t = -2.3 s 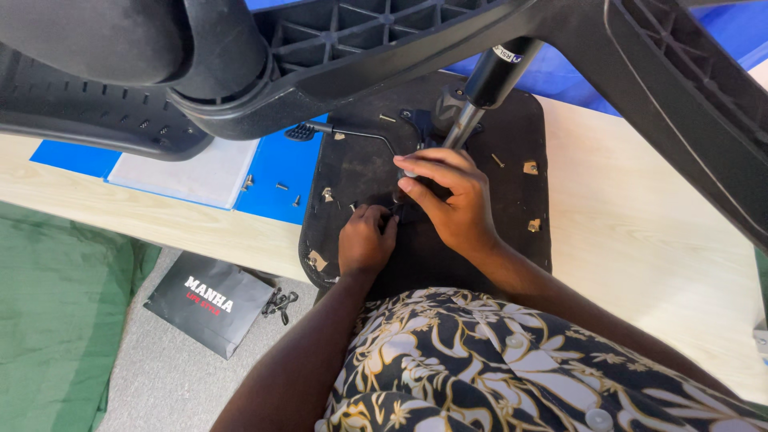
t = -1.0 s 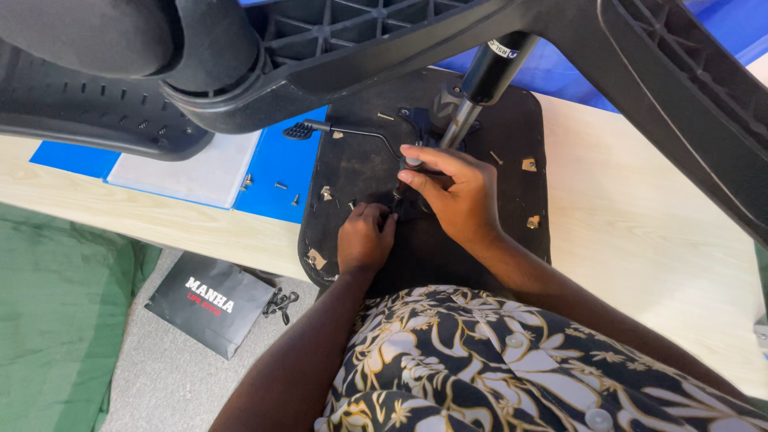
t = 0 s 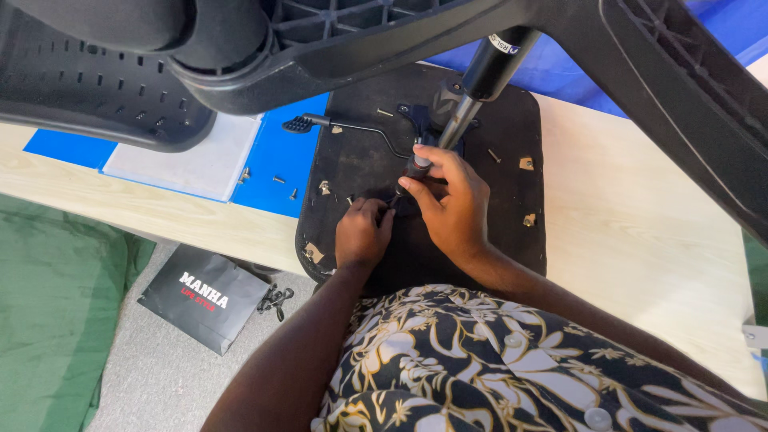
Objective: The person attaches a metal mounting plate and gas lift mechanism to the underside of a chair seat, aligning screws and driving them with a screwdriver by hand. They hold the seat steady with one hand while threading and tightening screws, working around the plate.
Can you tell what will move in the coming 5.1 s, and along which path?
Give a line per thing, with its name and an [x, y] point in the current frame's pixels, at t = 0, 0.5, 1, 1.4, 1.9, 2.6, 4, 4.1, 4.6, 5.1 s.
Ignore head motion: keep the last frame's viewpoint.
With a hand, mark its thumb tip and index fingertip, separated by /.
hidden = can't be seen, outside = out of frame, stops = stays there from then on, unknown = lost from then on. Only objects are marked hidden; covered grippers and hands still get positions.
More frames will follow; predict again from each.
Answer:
screwdriver with dark red and black handle: [414, 173] [459, 165] [495, 184] [561, 215] [589, 238] [531, 242] [530, 239] [529, 239] [532, 253] [570, 216]
silver screw: [391, 209] [422, 219] stops
silver screw: [349, 200] [358, 202] [367, 203] [459, 228] [500, 227] [496, 232] stops
left hand: [390, 212]/[383, 209] [363, 195]/[352, 186] [371, 203]/[367, 197] [460, 229]/[457, 221] [500, 228]/[495, 219] [490, 232]/[485, 225] [498, 231]/[491, 231] stops
right hand: [405, 179]/[418, 150] [447, 167]/[473, 139] [481, 187]/[507, 163] [551, 213]/[576, 191] [570, 231]/[582, 215] [502, 230]/[521, 244] [501, 239]/[515, 248] [502, 238]/[516, 249] [507, 236]/[515, 249] [567, 202]/[569, 184]

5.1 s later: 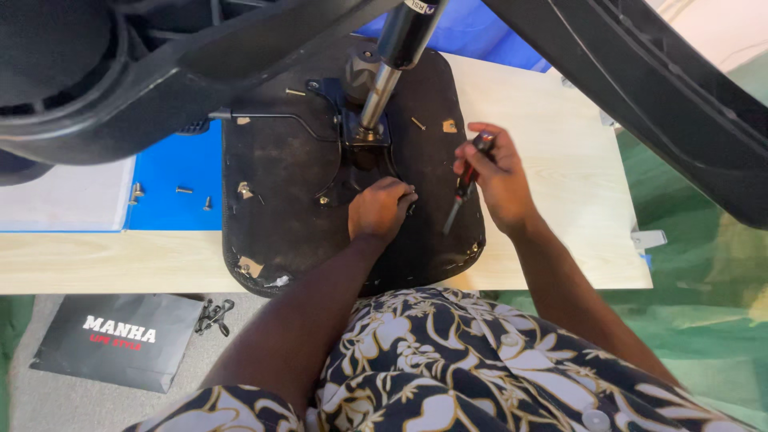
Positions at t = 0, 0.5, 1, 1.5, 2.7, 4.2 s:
left hand: [414, 195]/[411, 192] [416, 199]/[409, 174] [415, 197]/[409, 179] [417, 196]/[411, 184] [423, 199]/[416, 191] [422, 199]/[415, 192]
right hand: [469, 150]/[469, 130] [470, 147]/[478, 126] [469, 154]/[478, 130] [470, 153]/[480, 130] [491, 144]/[492, 109] [468, 151]/[467, 128]

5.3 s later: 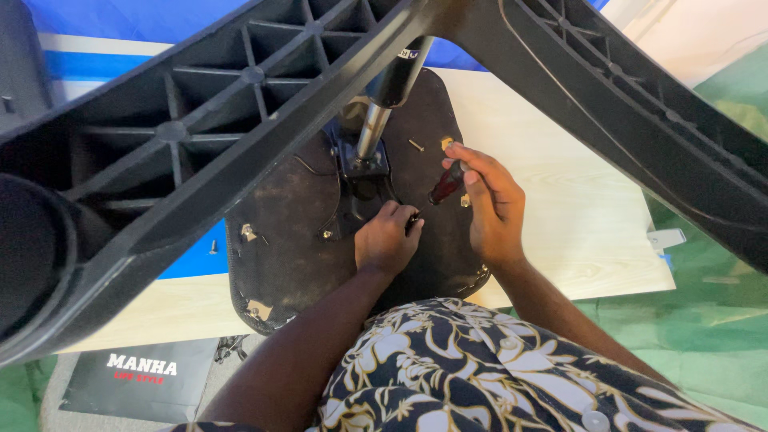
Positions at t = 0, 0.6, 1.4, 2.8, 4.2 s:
left hand: [421, 223]/[413, 215] [420, 221]/[413, 214] [419, 215]/[411, 210] [392, 237]/[397, 206] [404, 239]/[407, 209]

